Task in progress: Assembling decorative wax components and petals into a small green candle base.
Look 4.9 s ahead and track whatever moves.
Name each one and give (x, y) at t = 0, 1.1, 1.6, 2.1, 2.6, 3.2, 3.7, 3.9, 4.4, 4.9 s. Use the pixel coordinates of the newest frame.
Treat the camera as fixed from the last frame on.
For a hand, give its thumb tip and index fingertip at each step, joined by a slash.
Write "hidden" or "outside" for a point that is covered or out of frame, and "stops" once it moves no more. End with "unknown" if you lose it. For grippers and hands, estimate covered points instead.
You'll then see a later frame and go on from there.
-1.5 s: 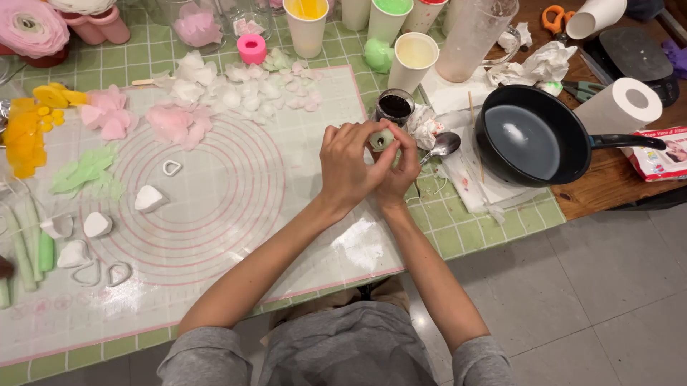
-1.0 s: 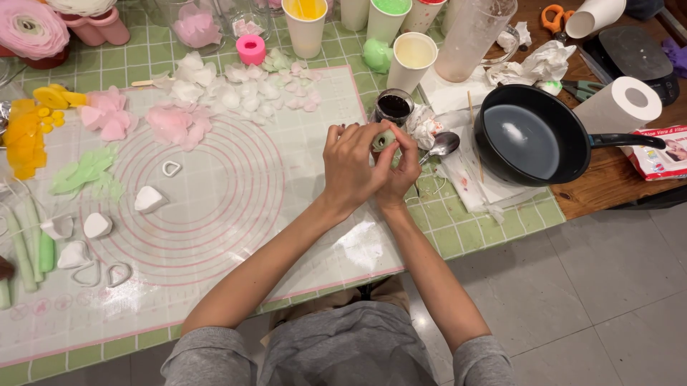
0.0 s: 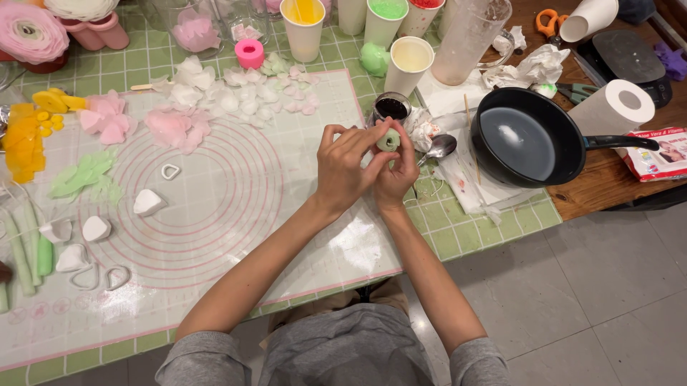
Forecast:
small green candle base: (389, 140) (389, 142) (377, 139) (380, 137) (382, 129) (374, 127) stops
left hand: (395, 155)/(387, 122) (394, 156)/(382, 135) (272, 52)/(284, 40) (277, 76)/(292, 59) (276, 52)/(279, 49) (282, 68)/(277, 61) (285, 58)/(285, 52) (290, 55)/(284, 49) (288, 52)/(279, 44) (299, 38)/(296, 36)
right hand: (379, 142)/(396, 122) (379, 143)/(388, 124) (361, 145)/(375, 127) (365, 143)/(376, 128) (384, 134)/(371, 125) (378, 134)/(372, 120) (373, 135)/(364, 124) (373, 136)/(365, 125) (375, 138)/(366, 127) (369, 142)/(377, 121)

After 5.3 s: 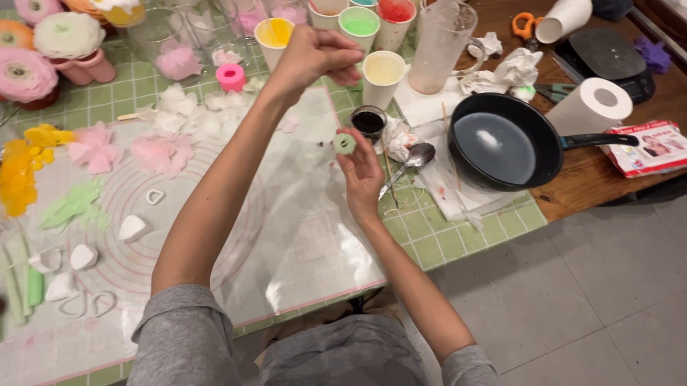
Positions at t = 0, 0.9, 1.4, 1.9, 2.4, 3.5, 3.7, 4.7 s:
thin pale green wax petal: (362, 54) hidden hidden (386, 77) (339, 137) (333, 148) (333, 148) (339, 142)
left hand: (356, 53)/(358, 52) (481, 125)/(485, 128) (474, 137)/(474, 132) (378, 70)/(370, 64) (332, 137)/(334, 132) (330, 143)/(333, 142) (329, 145)/(334, 142) (327, 136)/(335, 127)
right hand: (339, 155)/(351, 129) (333, 147)/(342, 123) (332, 146)/(341, 122) (340, 152)/(351, 133) (332, 165)/(347, 133) (337, 164)/(344, 142) (339, 164)/(345, 142) (349, 157)/(361, 140)

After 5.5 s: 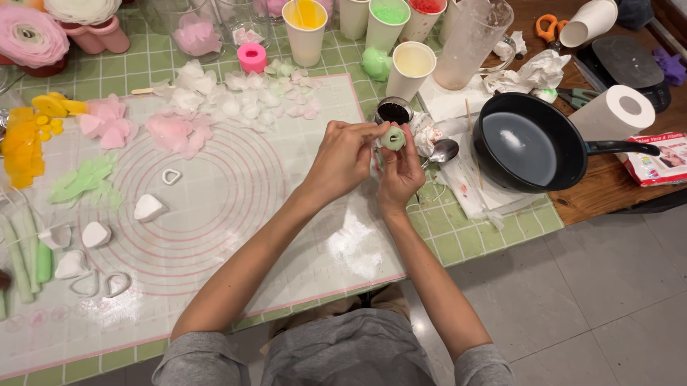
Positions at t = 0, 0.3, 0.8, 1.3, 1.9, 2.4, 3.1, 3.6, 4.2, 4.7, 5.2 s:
small green candle base: (393, 138) (394, 138) (392, 141) (395, 139) (391, 144) (391, 139) (388, 139) (375, 139) (362, 130) (367, 130) (374, 132)
left hand: (365, 147)/(387, 126) (368, 146)/(392, 119) (367, 148)/(389, 127) (380, 162)/(394, 119) (389, 162)/(393, 124) (271, 66)/(280, 59) (264, 51)/(266, 42) (385, 7)/(388, 16) (504, 113)/(511, 115) (497, 120)/(506, 119) (489, 123)/(491, 126)
right hand: (387, 146)/(406, 125) (389, 146)/(407, 126) (388, 147)/(405, 128) (390, 146)/(408, 131) (386, 147)/(398, 127) (379, 144)/(410, 119) (374, 144)/(394, 120) (366, 148)/(386, 119) (357, 143)/(365, 123) (360, 142)/(372, 122) (373, 146)/(384, 127)

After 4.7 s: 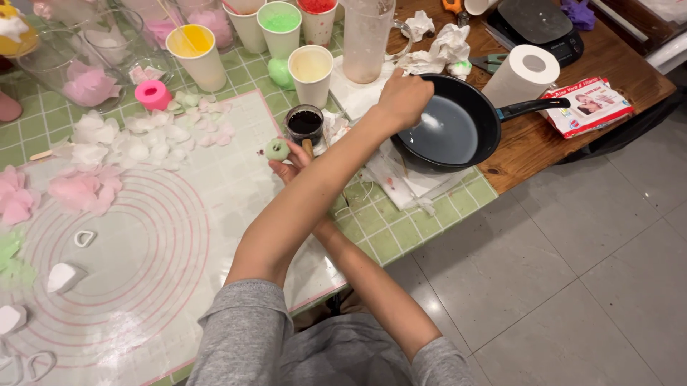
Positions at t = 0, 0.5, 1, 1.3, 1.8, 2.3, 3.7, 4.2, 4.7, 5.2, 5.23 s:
small green candle base: (277, 149) (284, 150) (281, 159) (277, 161) (277, 162) (278, 163) (261, 172) (257, 179) (261, 176) (275, 163) (279, 162)
thin pale green wax petal: hidden hidden (257, 135) (261, 153) (262, 159) (263, 159) (247, 169) hidden hidden hidden hidden
left hand: (411, 108)/(419, 105) (393, 116)/(396, 119) (250, 138)/(250, 132) (254, 153)/(257, 145) (256, 156)/(260, 153) (259, 159)/(262, 156) (239, 168)/(254, 146) (247, 179)/(257, 166) (249, 177)/(261, 163) (248, 160)/(260, 144) (249, 160)/(261, 143)
right hand: (272, 163)/(281, 139) (285, 164)/(293, 142) (272, 171)/(290, 136) (271, 173)/(282, 140) (268, 175)/(278, 145) (268, 173)/(277, 149) (258, 182)/(256, 158) (251, 190)/(245, 166) (253, 186)/(249, 164) (264, 174)/(270, 150) (266, 172)/(274, 149)

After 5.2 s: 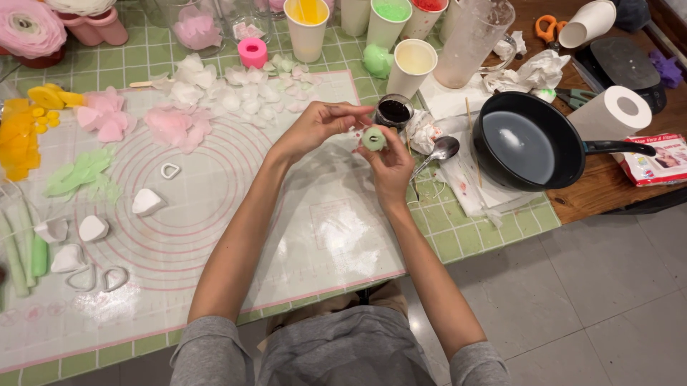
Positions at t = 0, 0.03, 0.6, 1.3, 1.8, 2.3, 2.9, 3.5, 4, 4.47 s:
small green candle base: (374, 138) (378, 139) (392, 137) (382, 129) (336, 94) (372, 128) (399, 149) (401, 143) (402, 144) (413, 157)
left hand: (357, 129)/(371, 117) (358, 129)/(371, 116) (398, 157)/(396, 116) (389, 147)/(384, 114) (337, 102)/(336, 88) (375, 140)/(379, 119) (400, 167)/(407, 134) (399, 153)/(402, 133) (405, 160)/(406, 133) (415, 179)/(419, 136)
right hand: (361, 146)/(372, 125) (363, 145)/(376, 125) (380, 142)/(399, 129) (369, 143)/(393, 117) (411, 132)/(408, 124) (429, 154)/(434, 143) (432, 164)/(442, 144) (403, 160)/(415, 138) (394, 164)/(422, 133) (405, 162)/(426, 133)

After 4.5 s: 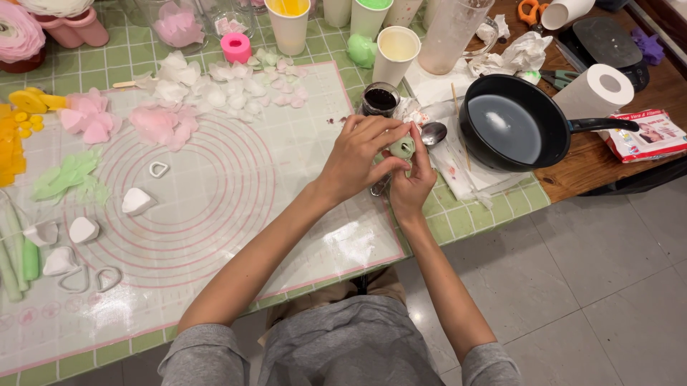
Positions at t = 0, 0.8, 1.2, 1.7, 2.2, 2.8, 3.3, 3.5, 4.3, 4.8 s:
left hand: (404, 169)/(406, 126) (400, 160)/(394, 119) (400, 166)/(391, 124) (397, 169)/(392, 129) (396, 167)/(393, 125) (396, 169)/(391, 125) (397, 172)/(394, 130) (398, 173)/(393, 132) (397, 170)/(392, 140) (399, 170)/(388, 135)
right hand: (394, 154)/(414, 124) (383, 147)/(398, 125) (384, 153)/(396, 129) (388, 159)/(399, 131) (384, 152)/(399, 132) (387, 155)/(401, 135) (387, 154)/(402, 136) (382, 153)/(400, 134) stops

